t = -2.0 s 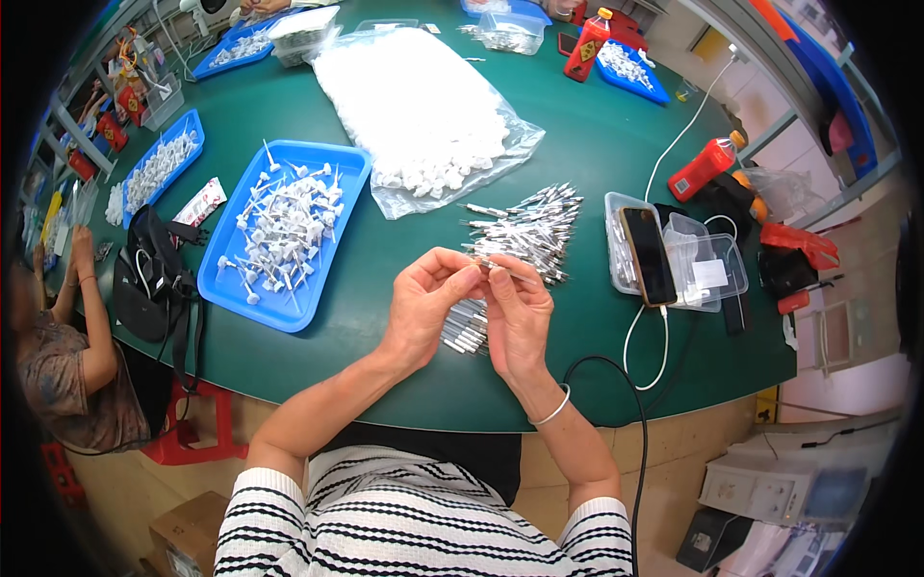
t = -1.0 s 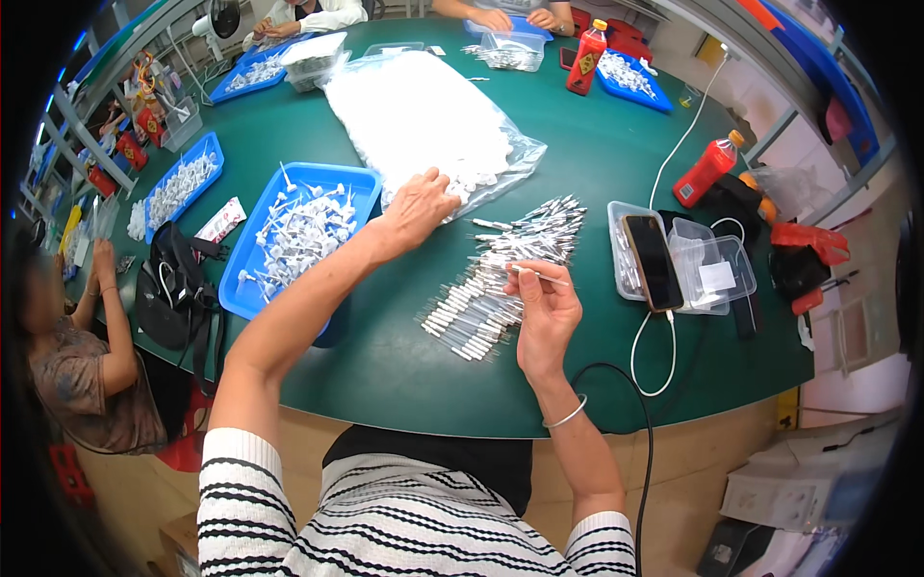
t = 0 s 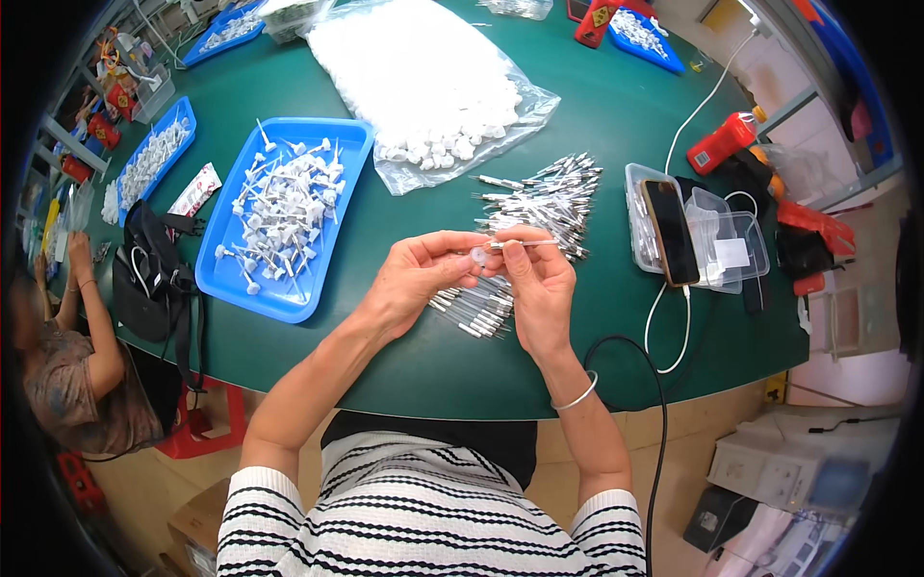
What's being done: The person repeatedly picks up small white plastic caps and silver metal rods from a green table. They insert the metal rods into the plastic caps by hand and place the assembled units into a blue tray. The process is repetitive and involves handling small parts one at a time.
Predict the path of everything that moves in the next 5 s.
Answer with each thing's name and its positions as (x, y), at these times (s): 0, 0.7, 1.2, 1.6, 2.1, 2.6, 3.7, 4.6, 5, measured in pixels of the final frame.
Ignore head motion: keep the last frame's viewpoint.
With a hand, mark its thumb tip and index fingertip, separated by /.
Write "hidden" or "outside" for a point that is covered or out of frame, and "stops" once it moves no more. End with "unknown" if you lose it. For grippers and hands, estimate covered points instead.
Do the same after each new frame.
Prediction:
thin silver metal rod with white sleeve: (523, 244) (520, 248) (537, 253) (528, 256) (525, 257) (520, 258) (513, 263) stops
right hand: (512, 244)/(498, 237) (517, 247)/(503, 242) (517, 252)/(515, 247) (505, 258)/(509, 252) (499, 259)/(507, 251) (500, 258)/(504, 253) (495, 262)/(504, 257) stops

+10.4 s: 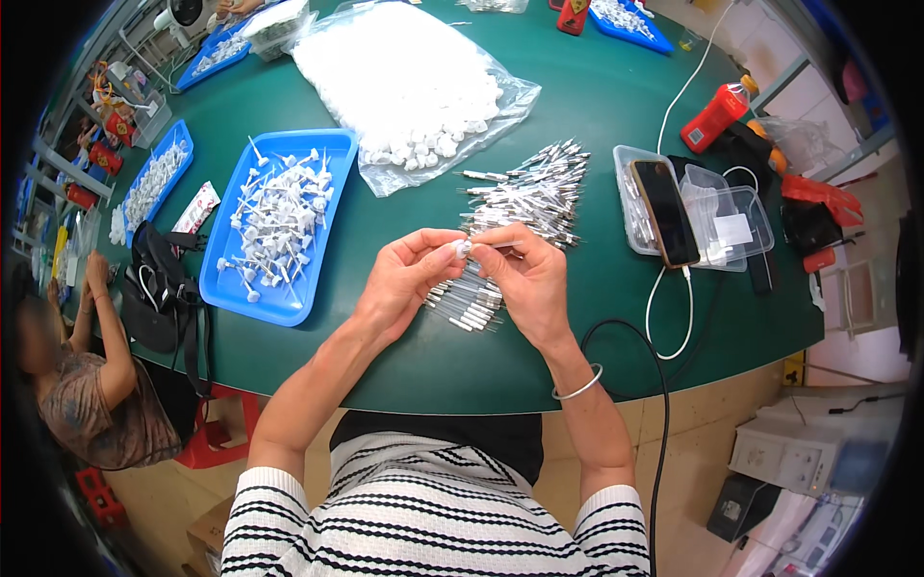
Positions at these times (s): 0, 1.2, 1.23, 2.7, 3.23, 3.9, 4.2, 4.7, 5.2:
thin silver metal rod with white sleeve: (488, 247) (474, 262) (475, 263) (456, 277) (454, 274) (465, 264) (480, 257) (461, 260) (457, 260)
small white plastic cap: (462, 248) (463, 256) (464, 258) (462, 285) (459, 281) (462, 258) (476, 250) (467, 255) (465, 259)
left hand: (451, 249)/(461, 239) (456, 271)/(457, 243) (455, 273)/(459, 245) (448, 278)/(448, 274) (447, 274)/(449, 270) (441, 262)/(439, 254) (439, 263)/(436, 257) (449, 263)/(444, 259) (449, 263)/(449, 260)
right hand: (479, 249)/(476, 246) (478, 268)/(471, 270) (478, 268)/(470, 271) (472, 286)/(460, 294) (466, 284)/(457, 283) (473, 267)/(467, 258) (481, 261)/(476, 251) stops

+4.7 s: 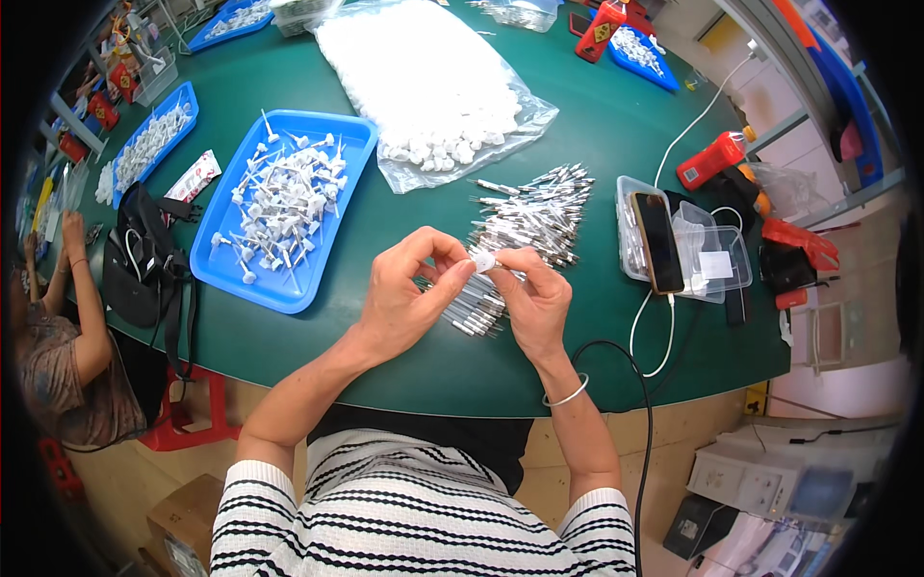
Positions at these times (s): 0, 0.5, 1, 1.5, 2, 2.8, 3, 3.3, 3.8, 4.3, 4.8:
thin silver metal rod with white sleeve: (478, 265) (474, 265) (471, 264) (468, 265) (458, 264) (467, 270) (469, 267) (470, 265) hidden hidden hidden
left hand: (469, 267)/(463, 262) (468, 267)/(467, 264) (467, 266)/(468, 266) (467, 264)/(467, 266) (463, 263)/(459, 261) (467, 259)/(465, 269) (467, 258)/(466, 269) (463, 253)/(467, 274) (329, 159)/(319, 165) (476, 180)/(477, 177) (459, 180)/(457, 176)
right hand: (490, 272)/(492, 258) (490, 273)/(493, 262) (487, 274)/(493, 264) (485, 275)/(493, 265) (485, 277)/(492, 270) (482, 282)/(485, 272) (481, 281)/(483, 271) (478, 281)/(480, 270) (523, 251)/(533, 221) (578, 231)/(579, 213) (563, 233)/(561, 216)

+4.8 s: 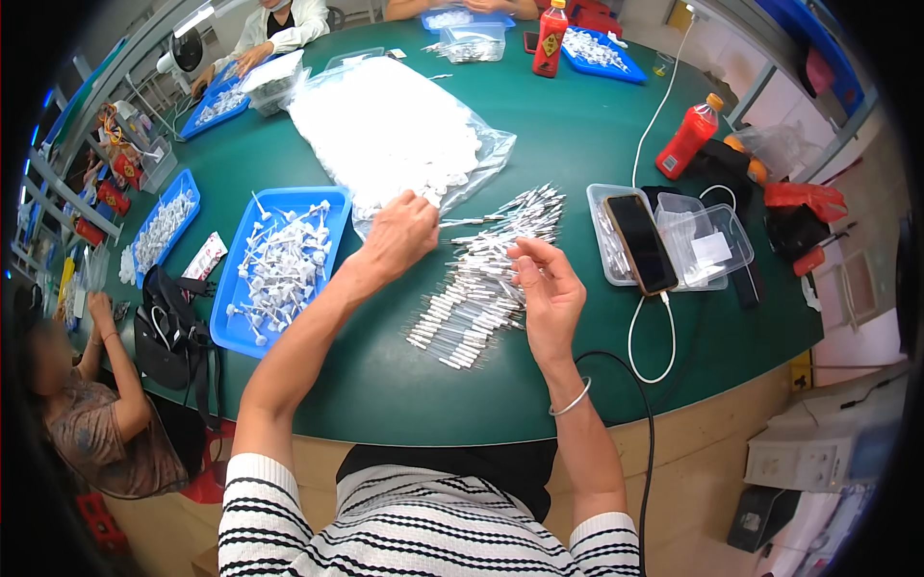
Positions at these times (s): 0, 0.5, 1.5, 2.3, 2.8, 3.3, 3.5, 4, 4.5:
thin silver metal rod with white sleeve: (456, 222) (478, 277) (511, 261) (486, 278) (479, 287) (479, 290) (483, 291) (493, 286) (484, 298)
left hand: (432, 227)/(428, 223) (469, 282)/(468, 278) (424, 246)/(422, 238) (447, 297)/(454, 287) (441, 290)/(446, 289) (441, 290)/(447, 288) (442, 291)/(448, 290) (436, 287)/(444, 268) (436, 291)/(448, 279)
right hand: (522, 258)/(520, 241) (484, 279)/(485, 271) (506, 265)/(500, 259) (479, 284)/(478, 273) (469, 293)/(470, 278) (467, 295)/(468, 279) (469, 296)/(470, 281) (480, 289)/(477, 279) (466, 301)/(467, 286)

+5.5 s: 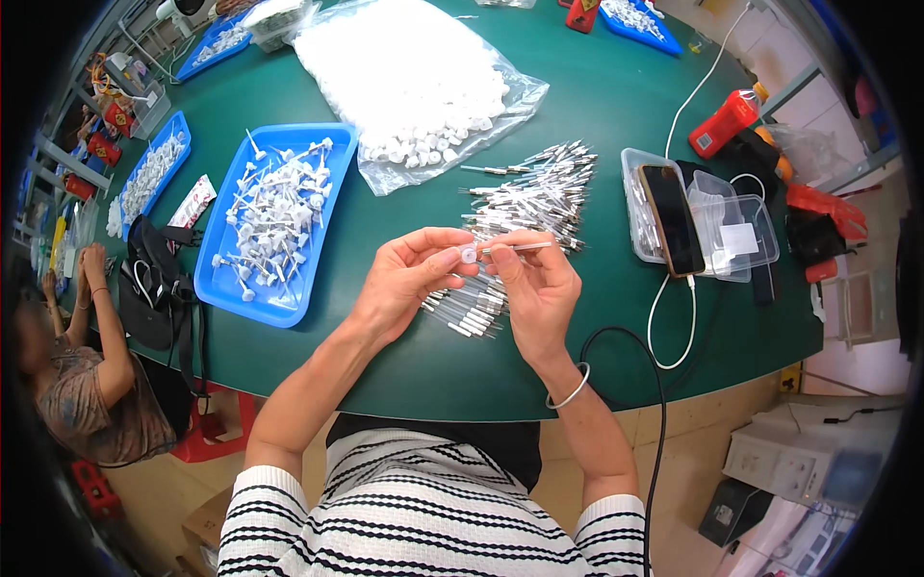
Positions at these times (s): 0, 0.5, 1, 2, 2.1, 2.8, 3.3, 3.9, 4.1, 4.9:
thin silver metal rod with white sleeve: (520, 247) (517, 249) (511, 250) (504, 255) (503, 254) (502, 253) (500, 252) (494, 260) (495, 262) (485, 263)
right hand: (500, 249)/(499, 243) (494, 250)/(497, 246) (488, 254)/(495, 248) (481, 258)/(492, 253) (481, 257)/(493, 254) (480, 258)/(491, 253) (479, 256)/(481, 252) (481, 264)/(477, 261) (483, 264)/(485, 267) (477, 265)/(485, 275)

